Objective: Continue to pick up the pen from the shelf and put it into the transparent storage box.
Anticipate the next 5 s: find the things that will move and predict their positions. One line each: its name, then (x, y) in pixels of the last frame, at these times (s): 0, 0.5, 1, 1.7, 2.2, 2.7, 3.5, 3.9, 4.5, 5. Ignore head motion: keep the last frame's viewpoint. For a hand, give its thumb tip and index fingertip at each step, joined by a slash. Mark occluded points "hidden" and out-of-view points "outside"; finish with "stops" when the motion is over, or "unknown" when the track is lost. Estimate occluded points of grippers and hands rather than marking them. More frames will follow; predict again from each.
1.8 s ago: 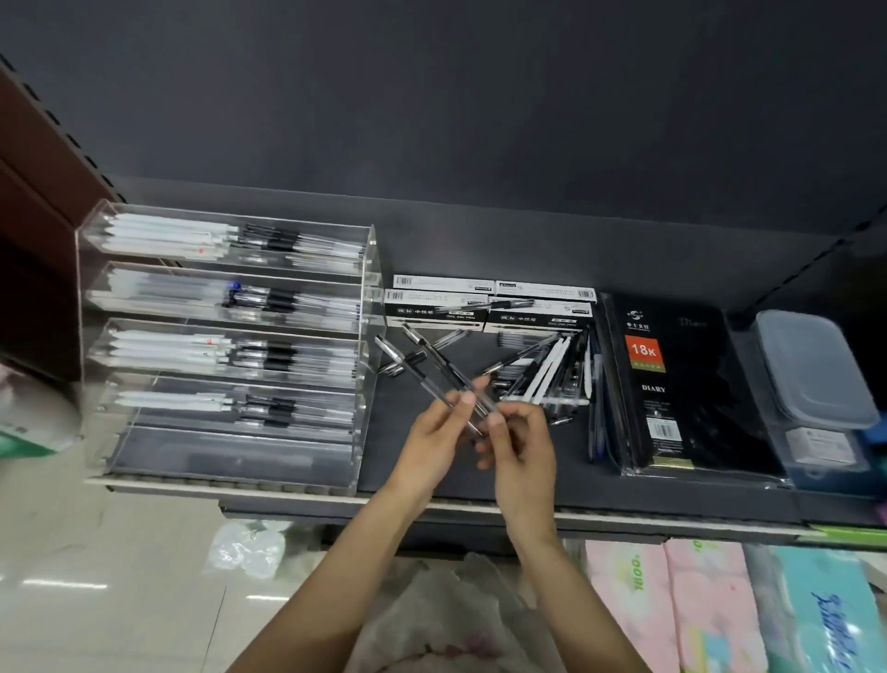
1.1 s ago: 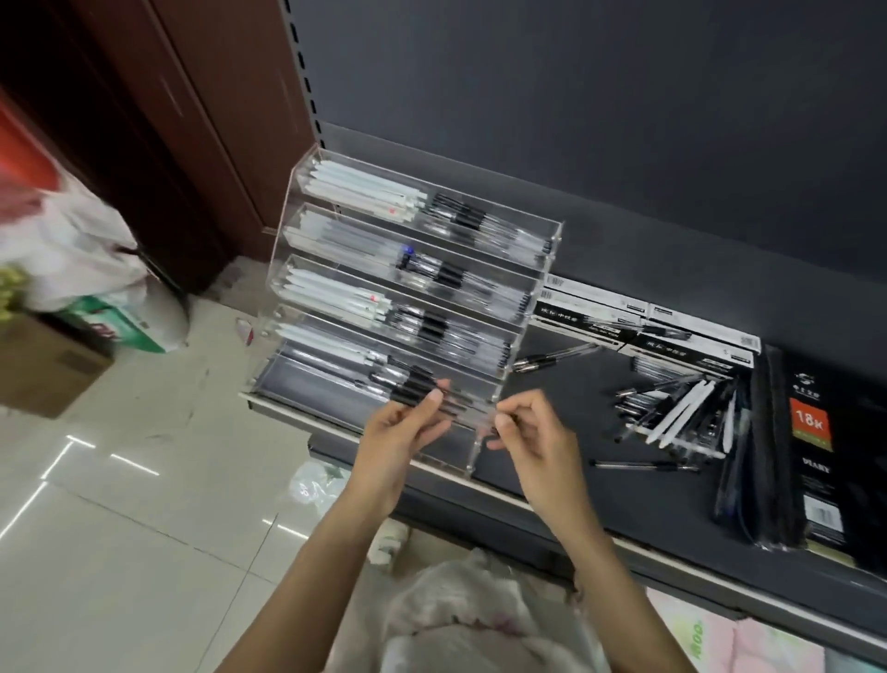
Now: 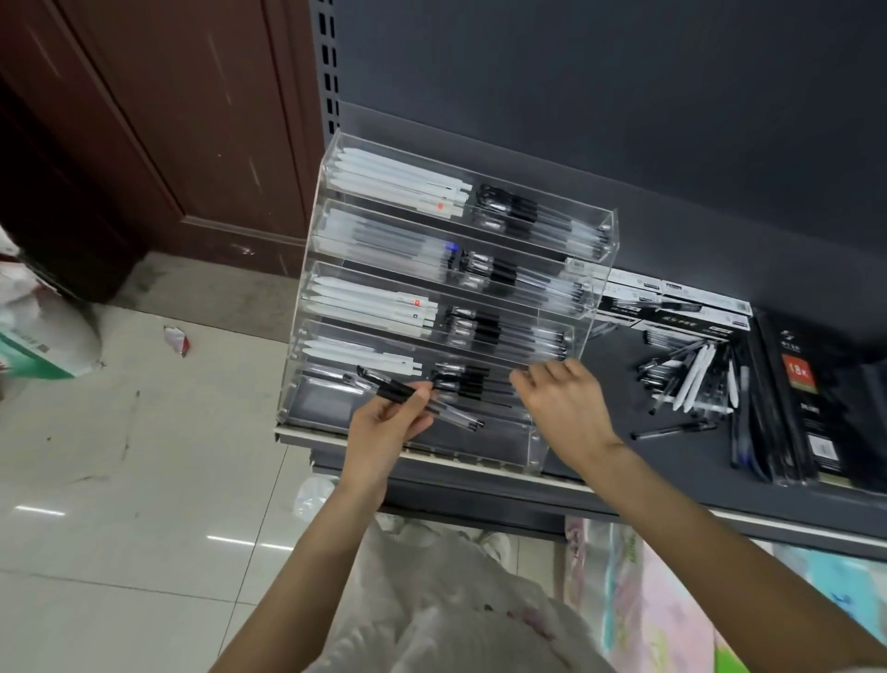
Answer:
bunch of clear pens with black grips: (419, 401) (430, 408) (431, 406) (399, 394) (435, 382) (471, 369) (483, 386) stops
left hand: (421, 391)/(428, 386) (434, 400)/(440, 397) (435, 397)/(442, 394) (411, 384)/(396, 371) (448, 379)/(438, 372) (464, 359)/(451, 358) (436, 379)/(442, 367) (551, 381)/(554, 375) (600, 374)/(589, 330) (610, 358)/(604, 343)
right hand: (560, 402)/(538, 393) (540, 394)/(517, 382) (530, 417)/(515, 392) (518, 412)/(512, 408) (489, 399)/(482, 378) (498, 385)/(500, 374) (538, 408)/(509, 383) (623, 406)/(611, 387) (685, 443)/(691, 395) (682, 423)/(692, 383)

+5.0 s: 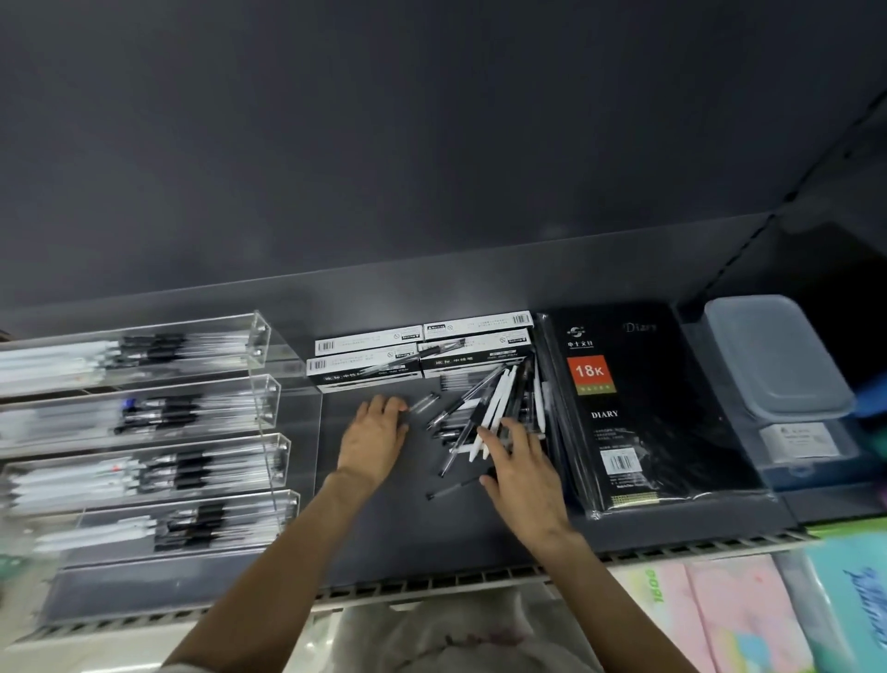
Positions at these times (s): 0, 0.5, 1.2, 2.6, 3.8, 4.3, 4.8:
bunch of clear pens with black grips: hidden (448, 399) (438, 424) (350, 507) (367, 494) (353, 459) (349, 448)
left hand: (402, 422)/(400, 405) (452, 414)/(430, 392) (425, 427)/(421, 439) (361, 490)/(384, 487) (382, 492)/(402, 493) (349, 433)/(357, 411) (351, 444)/(358, 435)
right hand: (481, 474)/(482, 424) (480, 473)/(481, 427) (487, 469)/(484, 422) (347, 461)/(337, 450) (382, 402)/(379, 395) (427, 403)/(432, 398) (384, 461)/(388, 460)

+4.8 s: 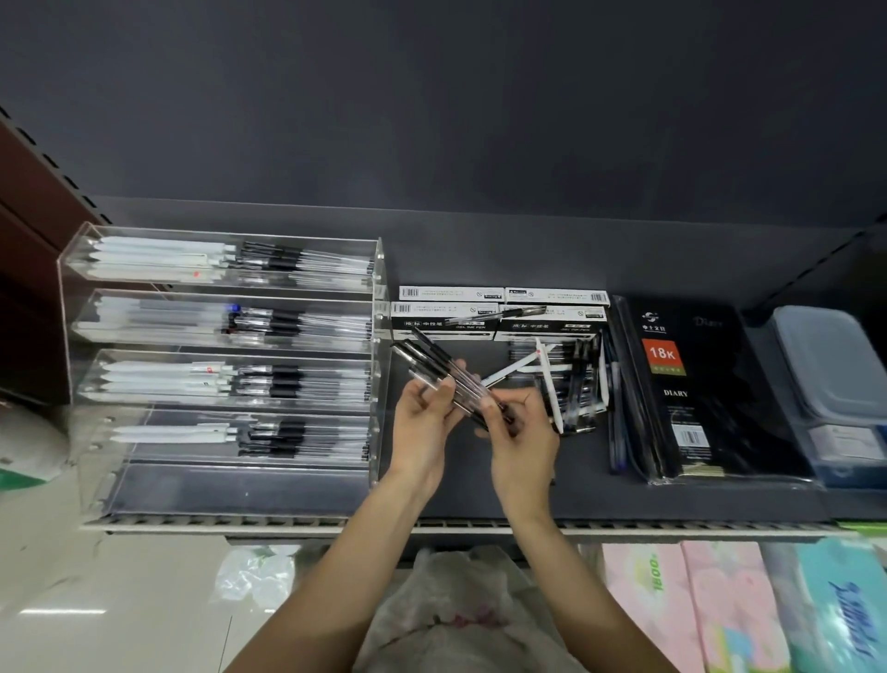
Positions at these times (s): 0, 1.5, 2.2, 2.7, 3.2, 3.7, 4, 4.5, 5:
bunch of clear pens with black grips: (450, 382) (495, 392) (264, 453) (211, 477) (130, 462) (151, 455) (177, 450) (164, 460) (168, 463)
left hand: (450, 379)/(457, 373) (507, 389)/(511, 371) (279, 444)/(291, 427) (213, 473)/(237, 458) (145, 447)/(154, 437) (164, 441)/(172, 430) (187, 438)/(199, 426) (172, 443)/(186, 426) (173, 448)/(192, 432)
right hand: (486, 398)/(491, 397) (522, 395)/(526, 369) (328, 464)/(326, 447) (269, 482)/(266, 470) (353, 466)/(334, 455) (370, 468)/(342, 459) (261, 445)/(259, 430) (320, 426)/(317, 423) (379, 459)/(348, 448)

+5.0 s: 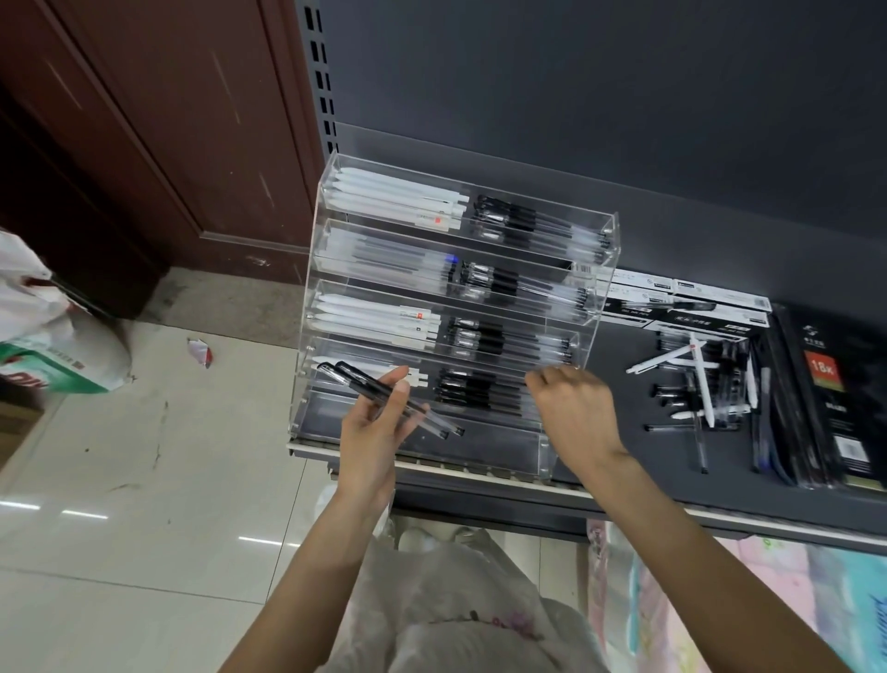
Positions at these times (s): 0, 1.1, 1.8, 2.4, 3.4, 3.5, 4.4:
bunch of clear pens with black grips: (394, 400) (404, 408) (401, 435) (372, 443) (471, 441) (472, 447) (478, 453)
left hand: (402, 386)/(410, 374) (412, 391)/(423, 387) (423, 421)/(434, 414) (387, 427)/(371, 428) (418, 426)/(425, 413) (428, 429)/(437, 418) (441, 437)/(443, 423)
right hand: (575, 426)/(548, 411) (571, 441)/(543, 419) (450, 451)/(447, 445) (543, 457)/(512, 451) (541, 485)/(525, 472) (539, 486)/(526, 480) (526, 486)/(505, 453)

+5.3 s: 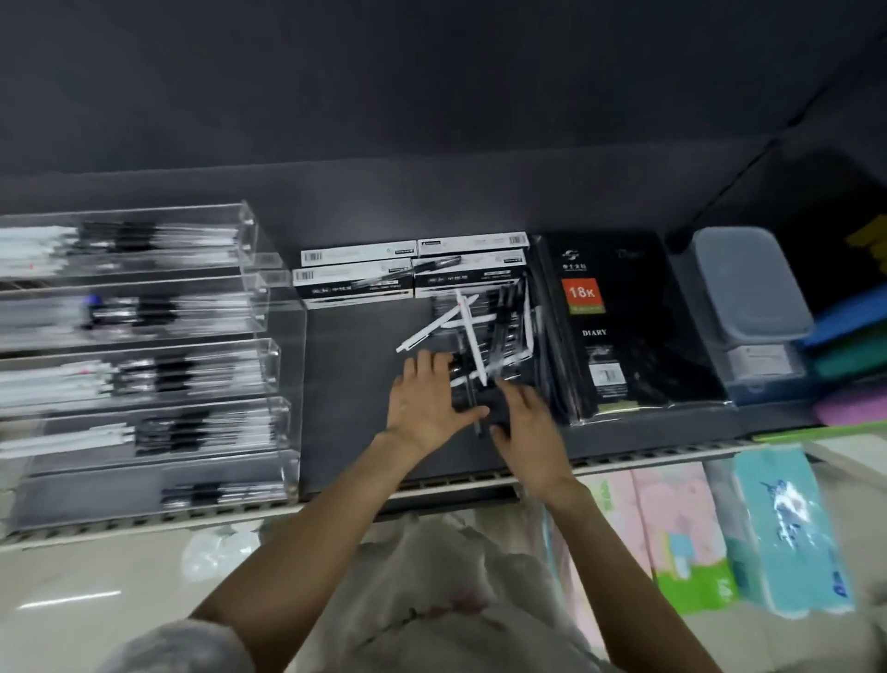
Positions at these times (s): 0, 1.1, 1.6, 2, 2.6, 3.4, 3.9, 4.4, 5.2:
bunch of clear pens with black grips: (468, 389) (440, 365) (402, 409) (404, 431) (401, 424) (401, 402) (401, 377) (407, 393) (332, 400)
white pen: (495, 366) (495, 366) (449, 396) (460, 414) (430, 431) (424, 410) (425, 382) (444, 392) (347, 382)
left hand: (487, 405)/(449, 352) (449, 381)/(440, 372) (430, 404)/(425, 414) (431, 427)/(438, 434) (419, 427)/(444, 427) (415, 415)/(430, 399) (426, 378)/(438, 379) (421, 404)/(442, 399) (348, 395)/(355, 371)
right hand: (497, 426)/(497, 375) (496, 389)/(497, 345) (493, 387)/(499, 348) (472, 382)/(492, 356) (425, 395)/(425, 377) (474, 312)/(472, 304) (403, 428)/(387, 414) (459, 346)/(466, 337) (383, 425)/(385, 433)

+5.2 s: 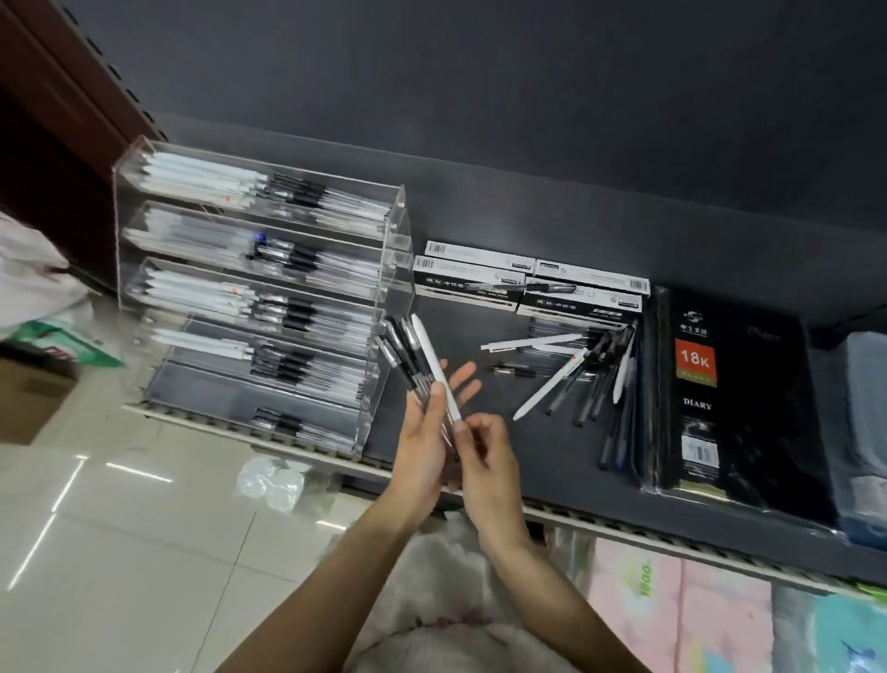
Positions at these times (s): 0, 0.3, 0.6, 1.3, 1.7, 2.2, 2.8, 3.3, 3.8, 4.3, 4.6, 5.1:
bunch of clear pens with black grips: (421, 382) (336, 393) (234, 381) (103, 361) (111, 360) (121, 388) (169, 405) (210, 413) (198, 413) (211, 410) (285, 408) (297, 415)
white pen: (437, 369) (362, 374) (274, 357) (221, 340) stops
left hand: (437, 382)/(450, 362) (368, 388)/(382, 390) (257, 368)/(278, 386) (124, 355)/(143, 353) (138, 353)/(163, 352) (151, 376)/(170, 371) (200, 400)/(217, 397) (246, 411)/(258, 408) (226, 409)/(230, 406) (248, 407)/(250, 405) (229, 392)/(238, 383) (248, 401)/(262, 382)
right hand: (459, 420)/(458, 428) (393, 413)/(391, 415) (299, 375)/(297, 380) (224, 357)/(233, 360) (151, 366)/(163, 356) (304, 413)/(307, 413) (330, 426)/(326, 420) (281, 425)/(280, 416) (369, 462)/(345, 465) (241, 438)/(245, 426) (351, 426)/(343, 424) (357, 435)/(345, 433)

